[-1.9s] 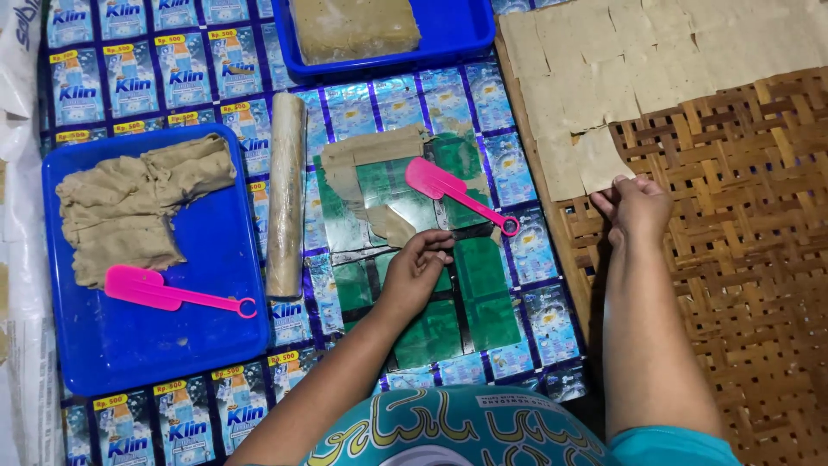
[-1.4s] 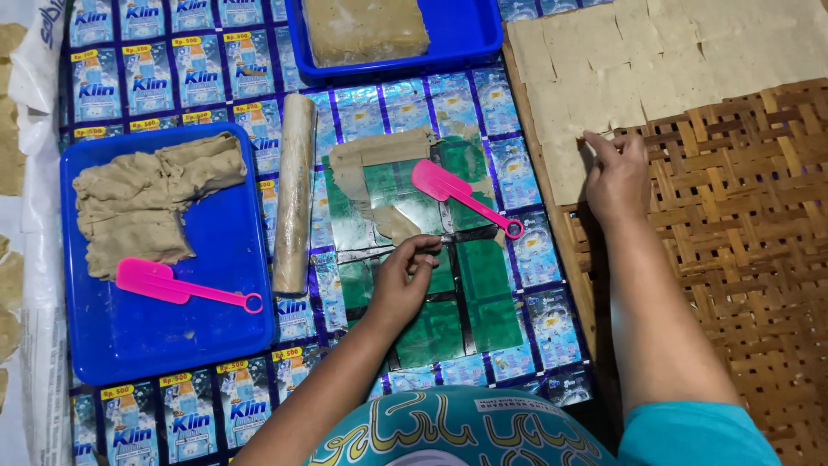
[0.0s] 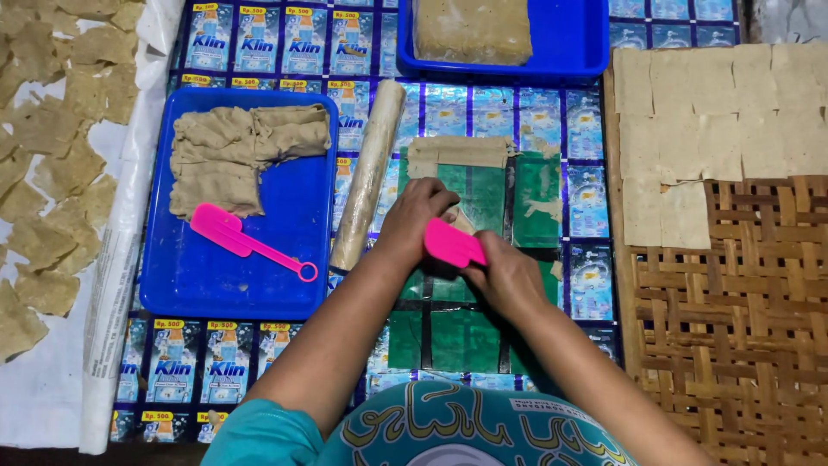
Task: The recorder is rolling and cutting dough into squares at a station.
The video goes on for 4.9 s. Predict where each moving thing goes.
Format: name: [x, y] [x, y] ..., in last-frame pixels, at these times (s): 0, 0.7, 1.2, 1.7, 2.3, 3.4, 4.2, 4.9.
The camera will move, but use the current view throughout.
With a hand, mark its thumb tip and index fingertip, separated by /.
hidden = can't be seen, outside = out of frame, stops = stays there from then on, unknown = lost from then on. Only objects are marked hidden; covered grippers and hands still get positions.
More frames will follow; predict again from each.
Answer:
pink plastic spatula: [474, 251] [479, 222] [487, 179] [476, 191] [493, 175] [499, 169] [558, 184] [562, 183]
plastic-wrapped rolling pin: [367, 175] [367, 175] [367, 175] [367, 175] [367, 175] [367, 175] [360, 171] [456, 176]
beige dough sheet: [457, 153] [457, 153] [457, 153] [469, 154] [458, 170] [459, 180] [455, 179] hidden
left hand: [451, 216]/[454, 201] [445, 230]/[449, 221] [464, 186]/[463, 183] [442, 162]/[451, 150] [449, 160]/[447, 155] [442, 174]/[445, 157] [368, 213]/[345, 170] [436, 190]/[422, 160]
right hand: [471, 272]/[477, 242] [469, 241]/[484, 220] [461, 204]/[483, 181] [470, 204]/[472, 182] [487, 191]/[492, 176] [507, 179]/[497, 160] [542, 202]/[568, 176] [489, 150]/[509, 159]

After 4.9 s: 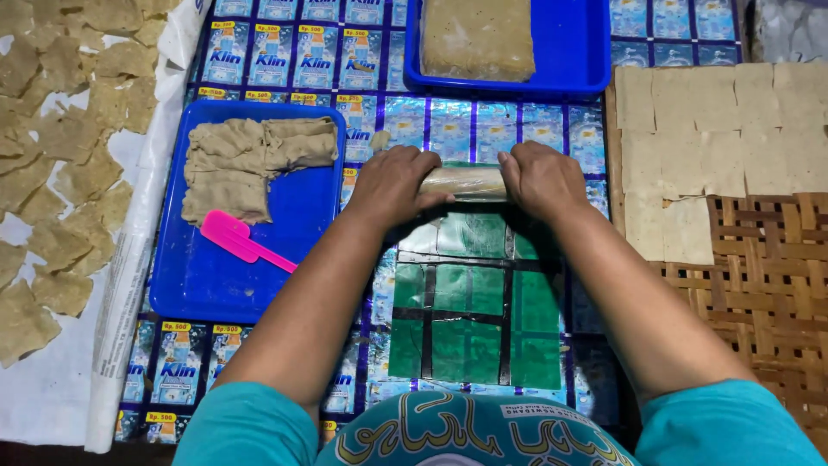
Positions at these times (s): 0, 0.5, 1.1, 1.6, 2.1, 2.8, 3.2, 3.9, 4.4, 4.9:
plastic-wrapped rolling pin: [467, 183] [465, 189] [464, 191] [456, 211] [456, 189] [459, 178] [454, 203] [456, 190] [464, 159] [457, 194]
beige dough sheet: hidden hidden [464, 174] [456, 182] [456, 170] [459, 202] [455, 176] [455, 166] [464, 190] [456, 167]
left hand: [448, 197]/[434, 166] [429, 162]/[417, 170] [414, 158]/[418, 131] [415, 192]/[410, 166] [410, 147]/[407, 119] [408, 134]/[407, 92] [412, 180]/[409, 150] [415, 159]/[407, 130] [412, 100]/[396, 63] [422, 173]/[420, 144]
right hand: [501, 157]/[520, 166] [503, 161]/[514, 174] [508, 160]/[508, 122] [495, 190]/[511, 155] [493, 148]/[505, 111] [500, 128]/[519, 79] [492, 180]/[509, 149] [492, 156]/[505, 122] [495, 85]/[525, 45] [488, 178]/[501, 142]

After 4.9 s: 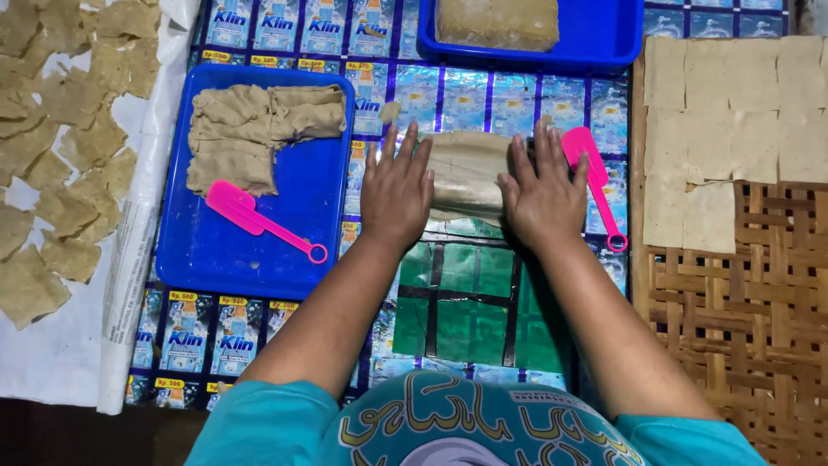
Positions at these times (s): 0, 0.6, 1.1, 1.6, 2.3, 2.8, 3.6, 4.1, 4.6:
pink plastic spatula: [594, 181] [594, 180] [544, 263] [524, 254] [530, 195] [470, 266] [457, 232] [460, 193] [564, 210]
plastic-wrapped rolling pin: [467, 195] [441, 171] [402, 150] stops
beige dough sheet: [467, 166] [473, 187] stops
left hand: [430, 171]/[430, 139] [413, 234]/[386, 202] [398, 223]/[399, 199] [399, 222]/[400, 198] stops
right hand: [500, 178]/[515, 138] [591, 204]/[604, 185] [538, 271]/[551, 269] [521, 264]/[530, 259] [530, 205]/[541, 203] [473, 271]/[482, 265] [463, 242]/[471, 235] [465, 200]/[476, 194] [575, 210]/[576, 213]

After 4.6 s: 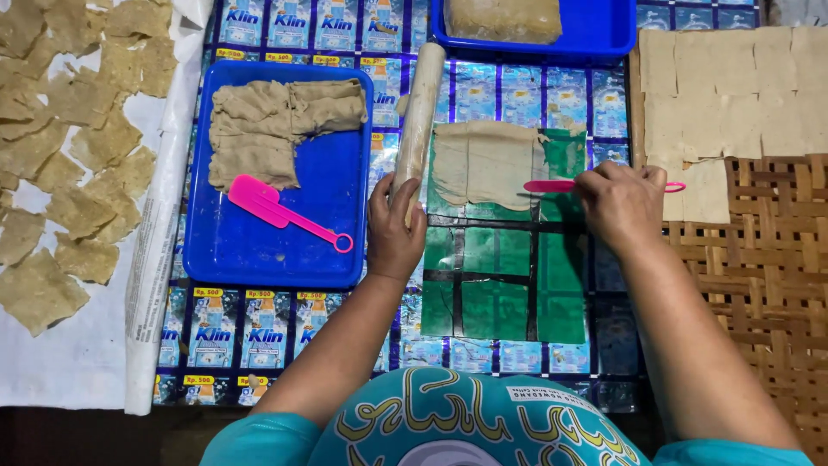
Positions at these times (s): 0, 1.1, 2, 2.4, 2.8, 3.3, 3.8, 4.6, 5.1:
pink plastic spatula: [576, 186] [515, 188] [572, 157] [541, 152] [507, 150] [585, 222] [565, 209] [571, 170] [557, 180]
right hand: [583, 190]/[584, 192] [522, 195]/[522, 193] [576, 160]/[578, 158] [546, 158]/[547, 156] [513, 158]/[514, 154] [581, 244]/[570, 218] [560, 223]/[552, 205] [552, 180]/[569, 181] [536, 190]/[547, 193]

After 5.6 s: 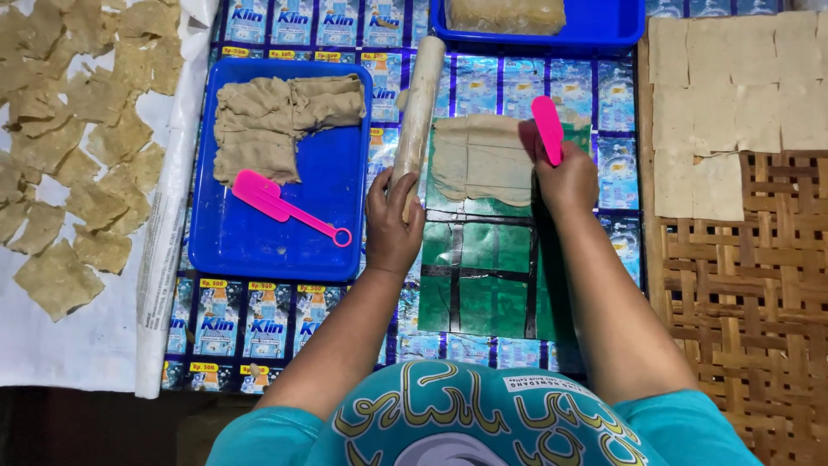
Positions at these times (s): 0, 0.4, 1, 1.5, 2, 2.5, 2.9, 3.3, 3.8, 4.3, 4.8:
pink plastic spatula: [554, 149] [567, 195] [558, 197] [555, 135] [581, 154] [549, 235] [546, 239] [502, 228] [494, 223] [572, 208] [562, 196]
left hand: [416, 200]/[418, 175] [415, 200]/[418, 175] [417, 201]/[419, 177] [418, 202]/[419, 178] [416, 203]/[418, 179] [414, 203]/[416, 178] [415, 204]/[416, 180] [416, 205]/[417, 181] [411, 206]/[419, 183] [417, 205]/[421, 182] [488, 219]/[480, 182]
right hand: [540, 162]/[554, 162] [549, 209]/[553, 206] [542, 216]/[548, 209] [540, 149]/[551, 144] [579, 158]/[587, 170] [542, 238]/[541, 246] [540, 239]/[537, 246] [498, 237]/[505, 235] [498, 244]/[493, 209] [573, 215]/[560, 219] [560, 204]/[557, 216]

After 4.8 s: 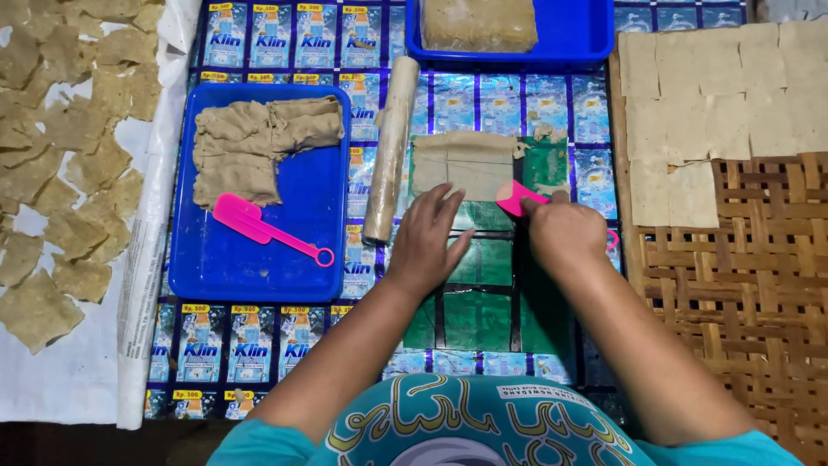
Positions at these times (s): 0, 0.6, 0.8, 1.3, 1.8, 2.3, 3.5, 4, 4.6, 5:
pink plastic spatula: [543, 206] [548, 168] [555, 196] [552, 199] [552, 199] [552, 199] [552, 199] [552, 199] [550, 188] [492, 192]
thin dough square: [480, 180] [496, 169] [471, 156] [468, 181] [566, 225] [744, 158] [756, 171] [753, 165] stops
left hand: [471, 230]/[462, 193] [497, 172]/[499, 163] [479, 159]/[473, 148] [445, 163]/[452, 161] [536, 199]/[552, 203] [590, 289]/[600, 280] [580, 293]/[591, 275] [576, 293]/[585, 275] [455, 226]/[463, 211] [405, 215]/[388, 181]
right hand: [542, 213]/[539, 225] [549, 178]/[554, 185] [561, 202]/[563, 216] [512, 181]/[489, 182] [597, 214]/[600, 212] [780, 157]/[787, 147] [777, 190]/[803, 191] [794, 214]/[803, 206] [563, 201]/[548, 191] [515, 183]/[499, 192]

